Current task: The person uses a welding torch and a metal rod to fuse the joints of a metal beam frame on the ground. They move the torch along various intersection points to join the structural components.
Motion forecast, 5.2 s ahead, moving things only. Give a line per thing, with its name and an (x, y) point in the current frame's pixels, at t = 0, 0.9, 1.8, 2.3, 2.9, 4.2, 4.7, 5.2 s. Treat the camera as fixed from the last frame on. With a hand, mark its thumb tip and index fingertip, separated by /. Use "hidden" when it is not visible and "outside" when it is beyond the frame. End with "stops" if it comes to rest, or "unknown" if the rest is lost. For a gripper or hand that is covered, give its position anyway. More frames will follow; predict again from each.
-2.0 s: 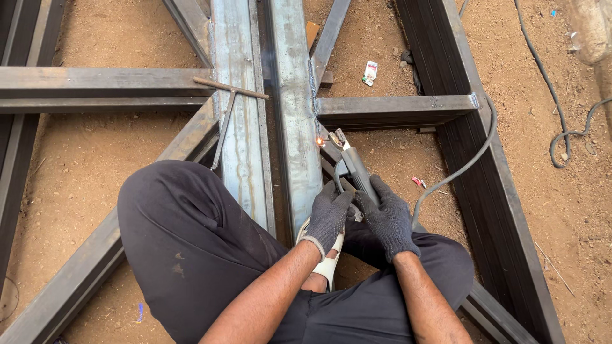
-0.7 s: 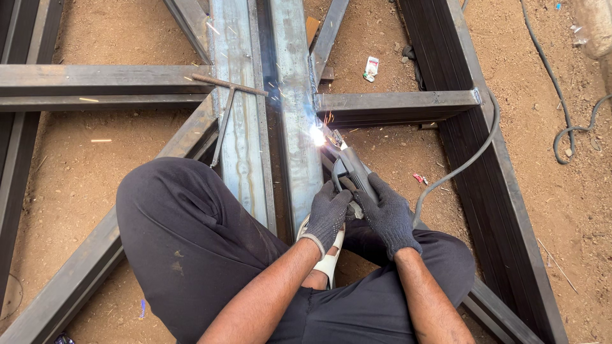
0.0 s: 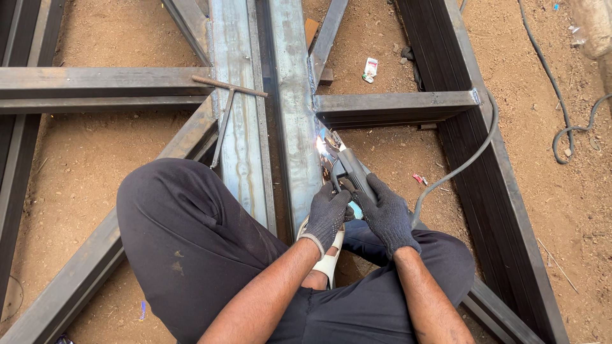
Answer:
grey welding electrode holder with cable: (352, 167) (366, 154) (389, 146) (410, 164) (549, 187) outside outside outside
T-shaped metal rod tool: (228, 108) (228, 108) (213, 104) (244, 88) (591, 120) outside outside outside
left hand: (347, 192)/(345, 186) (361, 184)/(350, 167) (212, 119)/(193, 112) (242, 102)/(236, 111) (571, 137)/(547, 148) outside outside outside
right hand: (355, 195)/(372, 180) (362, 190)/(383, 172) (380, 171)/(391, 164) (398, 181)/(410, 175) (531, 200)/(523, 197) outside outside outside

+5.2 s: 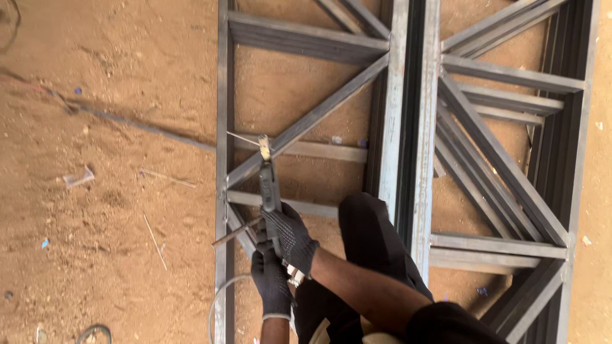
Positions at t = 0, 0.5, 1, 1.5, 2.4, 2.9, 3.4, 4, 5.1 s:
grey welding electrode holder with cable: (269, 183) (198, 97) outside outside outside outside outside outside outside
T-shaped metal rod tool: (246, 235) (187, 155) (33, 201) outside outside outside outside hidden (36, 317)
left hand: (267, 244)/(274, 241) (206, 166)/(219, 175) (51, 199)/(77, 198) outside/(7, 261) outside outside outside outside (38, 301)/(42, 297)
right hand: (268, 208)/(263, 205) (208, 122)/(206, 129) outside outside outside outside outside outside outside

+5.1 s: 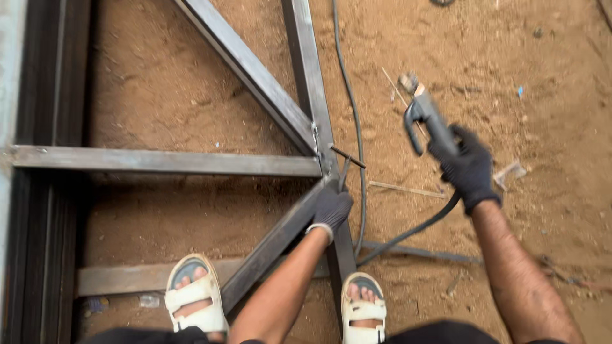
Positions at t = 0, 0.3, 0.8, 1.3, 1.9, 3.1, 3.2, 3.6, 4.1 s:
grey welding electrode holder with cable: (432, 122) (470, 65) (358, 146) (344, 159) (344, 164) (340, 167) stops
T-shaped metal rod tool: (345, 169) (332, 186) (330, 181) hidden hidden hidden hidden hidden hidden
left hand: (345, 200)/(342, 199) (337, 210)/(337, 213) (336, 197)/(336, 202) (339, 196)/(336, 205) (343, 191)/(339, 206) (346, 186)/(345, 198) (347, 188)/(345, 200) (347, 191)/(341, 194) (345, 191)/(342, 202)
right hand: (428, 150)/(445, 133) (434, 139)/(453, 117) (367, 165)/(373, 146) (349, 188)/(359, 169) (351, 191)/(359, 172) (352, 194)/(356, 176) stops

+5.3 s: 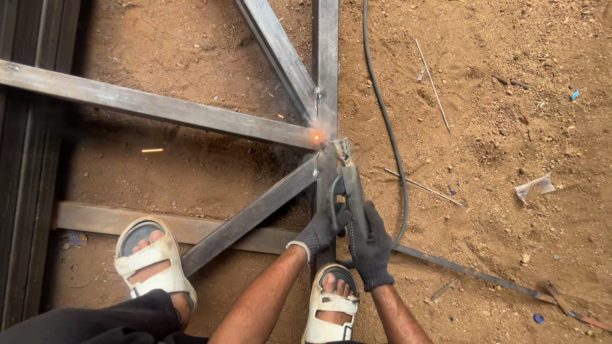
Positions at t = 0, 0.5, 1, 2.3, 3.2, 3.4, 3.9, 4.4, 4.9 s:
left hand: (352, 214)/(348, 218) (352, 213)/(347, 220) (352, 213)/(347, 219) (352, 211)/(345, 220) (354, 212)/(349, 208) (354, 211)/(346, 219) (357, 207)/(344, 186) (360, 212)/(352, 205) (356, 209)/(351, 216)

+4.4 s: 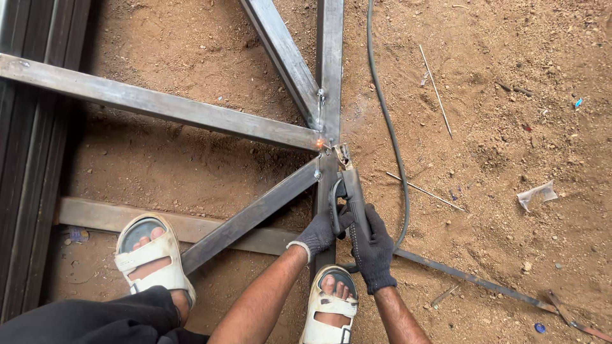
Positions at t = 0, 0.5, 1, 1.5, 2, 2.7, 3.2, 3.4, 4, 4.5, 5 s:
grey welding electrode holder with cable: (352, 191) (352, 189) (353, 189) (352, 188) (352, 177) (351, 181) (354, 180) stops
left hand: (359, 215)/(350, 208) (355, 212)/(349, 219) (355, 213)/(347, 220) (356, 214)/(349, 213) (348, 210)/(341, 225) (352, 210)/(351, 217) (352, 211)/(348, 223) (356, 208)/(352, 213) (357, 209)/(353, 209) (356, 208)/(355, 211) (356, 207)/(353, 216)
right hand: (357, 227)/(369, 208) (357, 225)/(368, 205) (358, 224)/(370, 204) (357, 225)/(368, 207) (352, 213)/(368, 194) (354, 216)/(370, 197) (357, 216)/(370, 197) stops

